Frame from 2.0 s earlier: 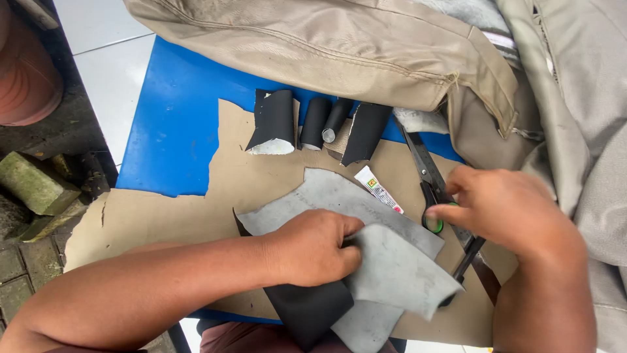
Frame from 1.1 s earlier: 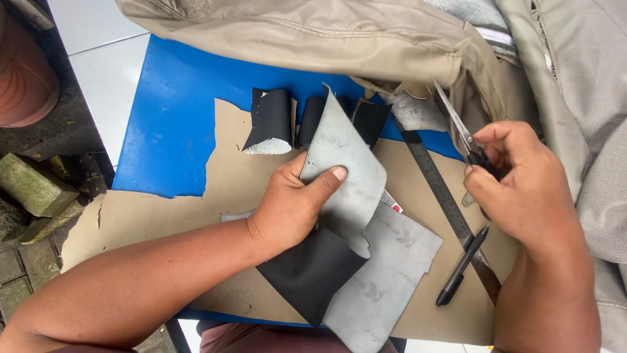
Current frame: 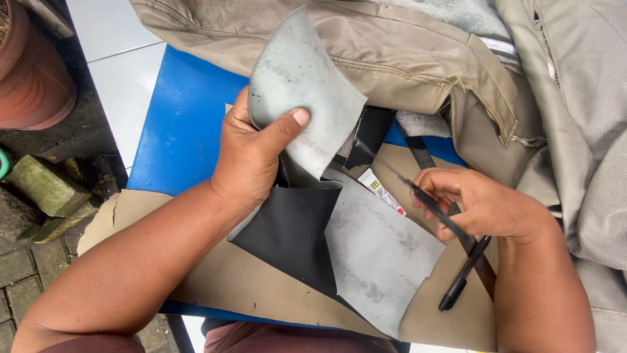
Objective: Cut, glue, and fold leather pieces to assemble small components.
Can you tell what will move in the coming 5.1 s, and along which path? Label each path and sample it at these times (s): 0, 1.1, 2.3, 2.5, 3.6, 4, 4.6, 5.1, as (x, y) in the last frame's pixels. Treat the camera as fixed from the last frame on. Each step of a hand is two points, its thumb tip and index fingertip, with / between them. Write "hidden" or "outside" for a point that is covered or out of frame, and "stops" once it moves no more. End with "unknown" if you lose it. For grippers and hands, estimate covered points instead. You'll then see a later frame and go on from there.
scissors with black and green handles: (423, 196) (407, 208) (415, 207) (399, 207) (398, 228) (391, 230) (389, 238) (403, 224)
large black leather sheet with grey backing: (318, 196) (328, 217) (334, 233) (332, 241) (327, 248) (326, 251) (327, 255) (329, 250)
left hand: (303, 114)/(286, 83) (337, 165)/(327, 106) (339, 178)/(351, 127) (321, 183)/(305, 178) (355, 205)/(356, 184) (323, 200)/(354, 174) (363, 217)/(372, 141) (350, 187)/(348, 137)
right hand: (443, 236)/(420, 213) (448, 251)/(405, 235) (460, 245)/(429, 234) (443, 243)/(413, 234) (446, 259)/(405, 265) (435, 262)/(399, 264) (434, 282)/(412, 275) (434, 265)/(415, 264)

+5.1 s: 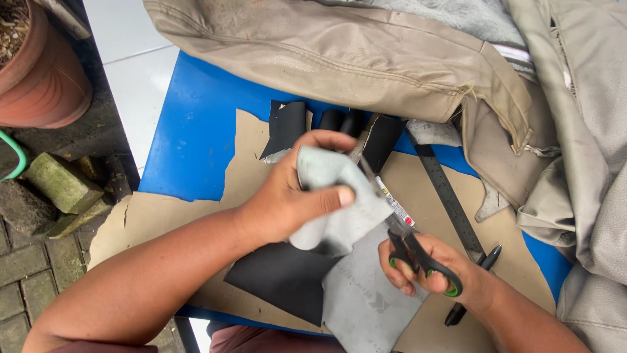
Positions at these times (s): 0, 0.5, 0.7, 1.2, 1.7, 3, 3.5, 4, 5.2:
scissors with black and green handles: (404, 235) (408, 248) (405, 252) (394, 257) (390, 263) (390, 251) (389, 260) (447, 189) (426, 200)
large black leather sheet with grey backing: (328, 260) (325, 265) (329, 271) (328, 275) (322, 292) (329, 293) (331, 295) (337, 296) (377, 299)
small rectangular black and grey leather piece: hidden hidden hidden hidden hidden hidden hidden (343, 218) (323, 289)
left hand: (350, 197)/(350, 146) (358, 222)/(361, 208) (356, 226)/(358, 217) (359, 234)/(354, 227) (367, 256)/(369, 248) (367, 249)/(316, 235) (369, 257)/(330, 250) (373, 245)/(353, 222) (309, 336)/(336, 258)
right hand: (434, 279)/(416, 275) (454, 290)/(416, 284) (452, 294)/(417, 283) (433, 301)/(407, 290) (434, 302)/(394, 297) (434, 296)/(411, 295) (433, 298)/(397, 308) (419, 251)/(427, 206) (417, 235)/(431, 203)

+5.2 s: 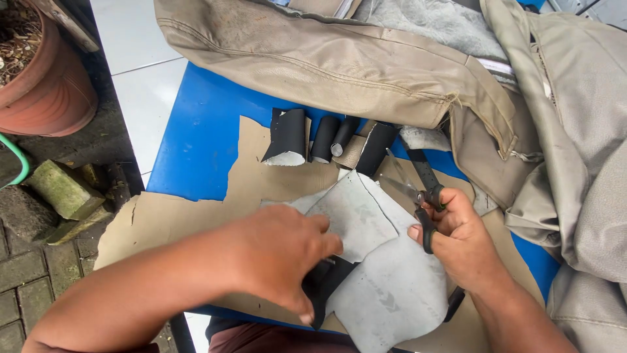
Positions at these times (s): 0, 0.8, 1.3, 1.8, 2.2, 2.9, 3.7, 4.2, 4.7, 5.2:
scissors with black and green handles: (419, 199) (432, 177) (438, 167) (436, 175) (429, 178) (428, 175) (380, 189) stops
white glue tube: (382, 203) (382, 203) (382, 203) (382, 203) (382, 203) (382, 203) (427, 198) (357, 202) (349, 205) (349, 208)
large black leather sheet with grey backing: (372, 289) (549, 153) (549, 121) (546, 124) (528, 121) (508, 119) (489, 145) stops
grey-backed leather offcut: (353, 211) (523, 215) (498, 113) (497, 118) (487, 115) hidden hidden hidden hidden hidden
small rectangular black and grey leather piece: (321, 279) (337, 207) (341, 222) (353, 247) (347, 247) (347, 247) (352, 244) stops
left hand: (309, 322)/(334, 252) (332, 205)/(343, 173) (353, 216)/(360, 211) (352, 260)/(359, 235) (338, 255)/(341, 220) (335, 251)/(329, 220) (347, 316)/(343, 265) (347, 288)/(347, 256) (342, 274)/(344, 259) (342, 275)/(346, 257)
right hand: (411, 232)/(424, 202) (613, 197)/(599, 219) (461, 204)/(483, 152) (453, 214)/(479, 172) (451, 199)/(475, 192) (470, 192)/(484, 192) (413, 216)/(412, 196) (346, 208)/(344, 200) (343, 211)/(339, 198) (348, 217)/(341, 205)

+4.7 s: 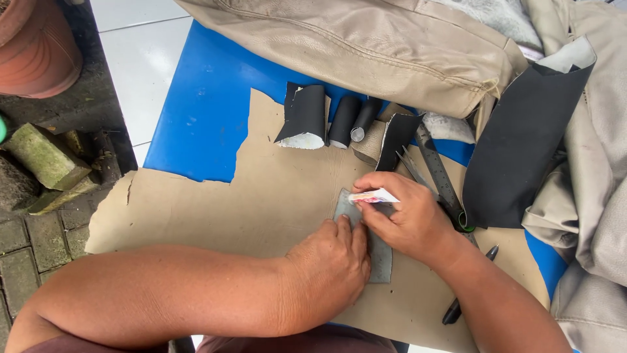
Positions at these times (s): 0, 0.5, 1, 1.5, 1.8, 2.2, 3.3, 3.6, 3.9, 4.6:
white glue tube: (374, 197) (373, 200) (392, 206) (400, 203) (382, 202) (371, 202) (379, 272) (364, 277) (371, 274) (389, 266)
small rectangular black and grey leather piece: (368, 240) (367, 238) (367, 236) (367, 236) (368, 237) (368, 237) (357, 236) (357, 233) (357, 233) (356, 238)
left hand: (355, 266)/(356, 250) (354, 267)/(358, 248) (352, 265)/(356, 251) (355, 266)/(355, 251) (356, 268)/(356, 251) (352, 266)/(349, 256) (332, 242)/(326, 226) stops
right hand: (361, 201)/(359, 187) (366, 208)/(360, 195) (381, 212)/(375, 205) (388, 209)/(383, 205) (369, 206)/(365, 200) (362, 204)/(356, 196) (362, 272)/(366, 272) (348, 276)/(348, 277) (354, 276)/(355, 277) (379, 271)/(381, 272)

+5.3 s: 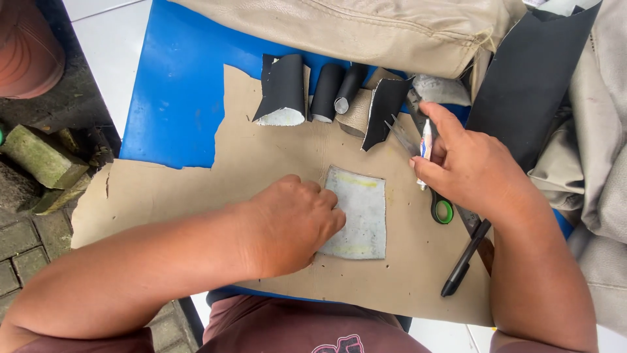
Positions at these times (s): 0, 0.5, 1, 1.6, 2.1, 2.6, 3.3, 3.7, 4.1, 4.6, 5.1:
white glue tube: (425, 152) (435, 126) stops
small rectangular black and grey leather piece: (355, 214) (358, 212) (366, 194) (360, 188) (349, 188) (361, 191) (365, 188) (361, 186) (370, 176) (364, 179) (360, 178)
left hand: (318, 256)/(324, 224) (322, 233)/(319, 231) (336, 200)/(324, 188) (324, 173)/(316, 173) (324, 168)/(321, 172) (343, 193)/(334, 193) (341, 181)/(334, 176) (327, 185)/(319, 181) (349, 199)/(344, 166) (345, 184)/(337, 173) (331, 186)/(325, 184)
right hand: (419, 164)/(425, 108) (395, 197)/(406, 197) (396, 199)/(404, 201) (383, 172)/(394, 171) (370, 183)/(364, 179) (374, 183)/(369, 176) (386, 171)/(375, 169) (388, 188)/(385, 183) (389, 181)/(380, 167) (375, 186)/(370, 182) (389, 190)/(393, 188)

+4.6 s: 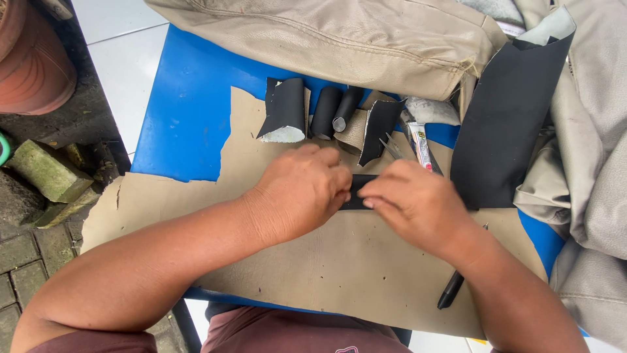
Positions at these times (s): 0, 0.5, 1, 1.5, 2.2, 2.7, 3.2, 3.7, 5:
white glue tube: (419, 145) (419, 145) (419, 145) (419, 145) (419, 145) (419, 145) (419, 145) (419, 145) (432, 142)
small rectangular black and grey leather piece: (359, 192) (356, 192) (352, 191) (361, 198) (260, 101) (262, 103) (265, 110) (267, 118) (267, 118)
curled black leather piece with white backing: (283, 112) (283, 112) (283, 112) (283, 112) (283, 112) (283, 112) (307, 101) (368, 156) (352, 210)
left hand: (341, 197)/(334, 187) (328, 199)/(323, 197) (328, 189)/(316, 185) (346, 199)/(340, 186) (253, 98)/(245, 92) (265, 127)/(257, 116) (282, 107)/(276, 114) (351, 177)/(335, 181) (335, 217)/(343, 212)
right hand: (369, 199)/(365, 195) (383, 202)/(387, 201) (378, 196)/(395, 198) (368, 190)/(371, 182) (379, 182)/(382, 165) (375, 183)/(379, 174) (378, 180)/(379, 175) (373, 184)/(389, 179) (440, 152)/(435, 140)

